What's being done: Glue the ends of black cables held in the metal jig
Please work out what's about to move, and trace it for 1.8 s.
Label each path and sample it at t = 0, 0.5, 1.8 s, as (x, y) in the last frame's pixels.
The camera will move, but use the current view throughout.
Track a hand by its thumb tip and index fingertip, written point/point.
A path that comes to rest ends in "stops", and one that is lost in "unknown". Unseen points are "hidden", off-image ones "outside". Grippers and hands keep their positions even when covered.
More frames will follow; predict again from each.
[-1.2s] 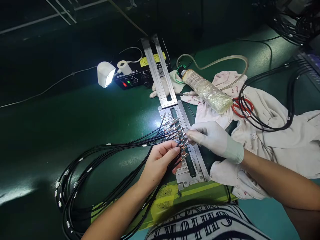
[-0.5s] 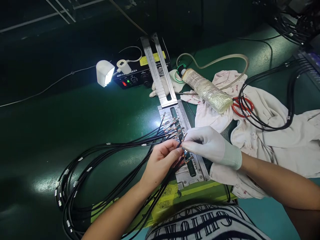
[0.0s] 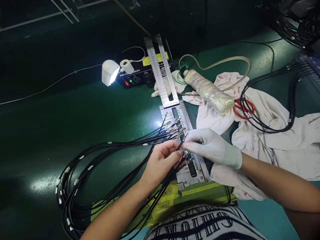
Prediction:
black cable bundle with white labels: (97, 155) (97, 156) (55, 198)
left hand: (186, 152)/(182, 157) (189, 152)/(186, 155) (161, 182)/(155, 156)
right hand: (183, 145)/(192, 153) (186, 146)/(186, 144) (177, 149)/(183, 150)

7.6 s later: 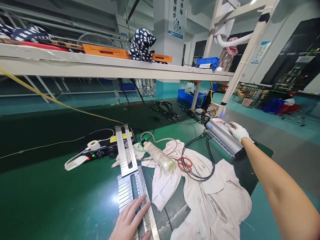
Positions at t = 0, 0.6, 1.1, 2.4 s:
red-handled scissors: (185, 164) (185, 163) (185, 163) (166, 145)
left hand: (144, 224)/(150, 203) (146, 234)/(152, 205) (145, 235)/(152, 206) (154, 232)/(153, 203)
right hand: (229, 127)/(231, 124) (171, 163)/(171, 158) (177, 151)/(180, 154) (86, 157)/(87, 145)

